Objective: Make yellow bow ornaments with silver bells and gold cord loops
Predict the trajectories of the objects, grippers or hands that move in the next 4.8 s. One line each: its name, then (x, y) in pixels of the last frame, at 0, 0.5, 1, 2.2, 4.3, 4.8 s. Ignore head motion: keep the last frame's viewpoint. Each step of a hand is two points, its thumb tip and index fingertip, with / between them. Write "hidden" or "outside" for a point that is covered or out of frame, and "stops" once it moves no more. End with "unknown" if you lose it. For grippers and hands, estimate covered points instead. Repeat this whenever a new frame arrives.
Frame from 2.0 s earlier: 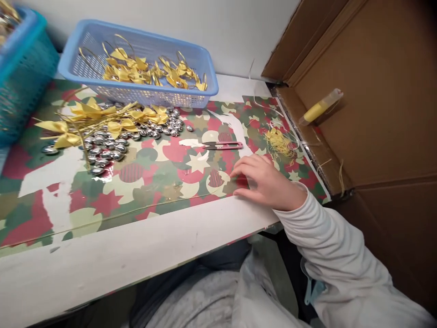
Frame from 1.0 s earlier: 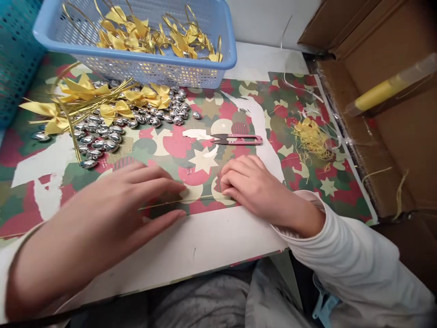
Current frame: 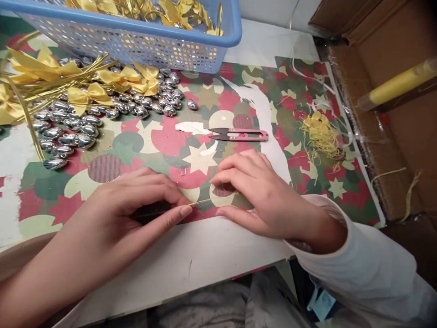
pink thread snips: (238, 135) (238, 135) (238, 135) (224, 189) (356, 125) (299, 153)
length of yellow thread: (195, 204) (194, 199) (189, 196) (184, 192) hidden hidden
left hand: (187, 213)/(187, 215) (181, 211)/(178, 212) (178, 209)/(175, 208) (178, 202)/(179, 204) unknown
right hand: (218, 202)/(216, 191) (222, 193)/(221, 202) (240, 150)/(240, 137) (212, 201)/(227, 200) (312, 111)/(292, 106) (283, 128)/(265, 125)

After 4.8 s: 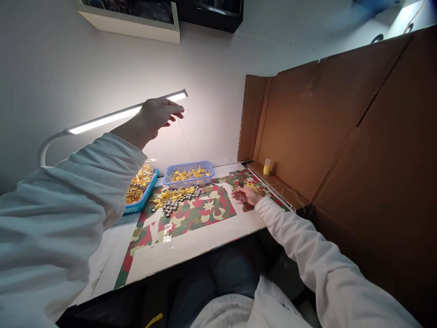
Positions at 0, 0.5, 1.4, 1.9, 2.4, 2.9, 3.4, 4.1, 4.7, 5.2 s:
length of yellow thread: (184, 135) (186, 141) (204, 177) (215, 212) (217, 191) (209, 205) (210, 210) (208, 205) (206, 209) (204, 211)
yellow ribbon bow: hidden hidden hidden hidden hidden hidden (192, 190) (200, 195) stops
left hand: (184, 109)/(181, 112) (192, 111)/(189, 114) (192, 173)/(188, 178) (203, 252)/(196, 261) (170, 204)/(169, 204) (189, 190)/(187, 189) (194, 190)/(192, 191) (199, 191)/(199, 195) (197, 203)/(199, 204) (200, 199)/(196, 200)

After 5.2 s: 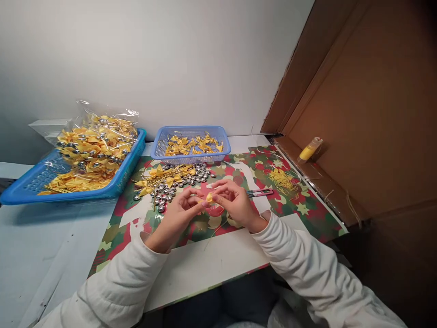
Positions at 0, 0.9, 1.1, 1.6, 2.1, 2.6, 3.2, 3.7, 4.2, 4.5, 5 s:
left hand: (211, 201)/(204, 196) (204, 199)/(203, 188) (203, 200)/(203, 188) (204, 199)/(203, 188) (202, 198)/(203, 188) (206, 201)/(205, 189) (204, 203)/(205, 191) (203, 201)/(204, 190) (204, 202)/(205, 190) (203, 202)/(205, 191) (207, 205)/(209, 194)
right hand: (213, 195)/(215, 196) (210, 202)/(212, 208) (210, 203)/(212, 209) (210, 203)/(212, 210) (210, 203)/(213, 210) (212, 203)/(215, 211) (208, 204)/(216, 209) (207, 205)/(213, 208) (208, 205)/(213, 208) (207, 205)/(214, 209) (207, 206)/(216, 211)

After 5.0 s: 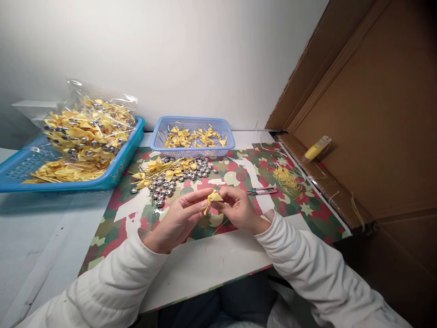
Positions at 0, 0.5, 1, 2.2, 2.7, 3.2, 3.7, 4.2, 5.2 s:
length of yellow thread: (218, 226) (219, 225) (220, 226) (205, 228) (210, 216) (214, 205) (212, 199) (214, 198) (230, 200)
yellow ribbon bow: (212, 199) (212, 199) (213, 200) (199, 192) stops
left hand: (210, 202)/(211, 190) (212, 200)/(214, 189) (216, 204)/(220, 193) (202, 198)/(204, 185) (215, 202)/(211, 219) (217, 203)/(208, 220) (206, 194)/(209, 199) (214, 201)/(213, 198) (213, 221)/(217, 225)
right hand: (210, 203)/(219, 208) (215, 198)/(211, 196) (216, 195)/(214, 200) (206, 224)/(213, 228) (214, 197)/(216, 201) (215, 201)/(214, 198) (216, 202)/(217, 205) (218, 199)/(218, 205) (236, 176)/(235, 183)

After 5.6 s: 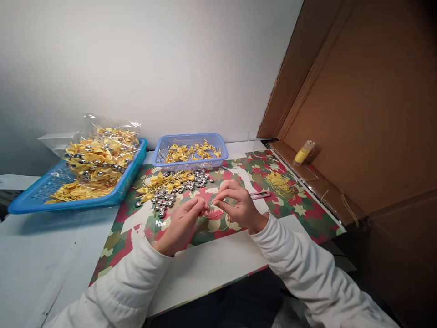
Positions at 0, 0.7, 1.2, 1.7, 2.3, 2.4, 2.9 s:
length of yellow thread: (211, 203) (212, 210) (212, 209) (210, 211) (209, 212) stops
left hand: (207, 200)/(208, 212) (213, 211)/(211, 211) (214, 212)/(214, 218) (212, 210)/(212, 216) (208, 209)/(203, 220) (207, 209)/(203, 220) (206, 214)/(202, 222)
right hand: (213, 203)/(215, 206) (212, 208)/(215, 212) (210, 207)/(213, 209) (209, 212)/(215, 212) stops

